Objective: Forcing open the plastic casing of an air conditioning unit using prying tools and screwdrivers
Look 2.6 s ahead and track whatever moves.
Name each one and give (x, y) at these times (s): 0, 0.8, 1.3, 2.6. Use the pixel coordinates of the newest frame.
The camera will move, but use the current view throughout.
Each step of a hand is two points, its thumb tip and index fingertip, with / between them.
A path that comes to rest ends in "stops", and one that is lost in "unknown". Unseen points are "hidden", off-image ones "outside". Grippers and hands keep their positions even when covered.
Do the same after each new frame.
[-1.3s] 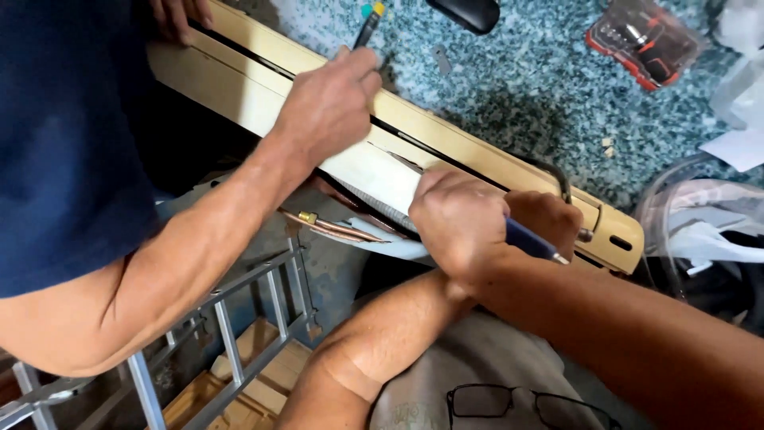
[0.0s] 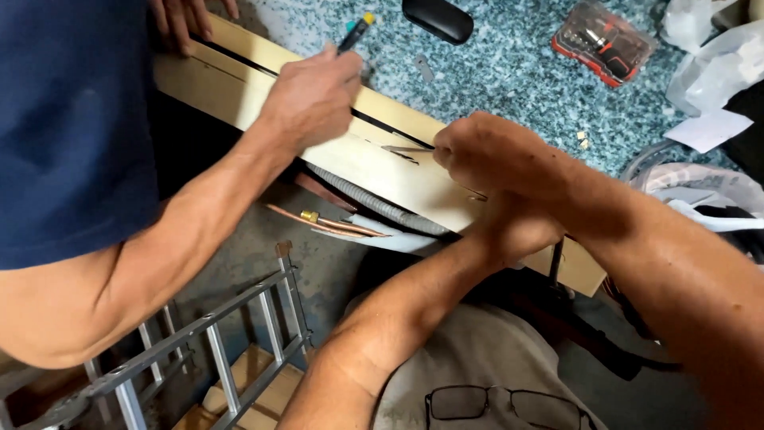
blue-handled screwdriver: (460, 154) (455, 159) (480, 166) (475, 167)
left hand: (322, 74)/(316, 82) (293, 58)/(281, 74) (346, 101)/(332, 88) (304, 64)/(293, 63)
right hand: (470, 154)/(471, 163) (448, 159)/(452, 173) (448, 166)/(444, 160) (492, 179)/(487, 196)

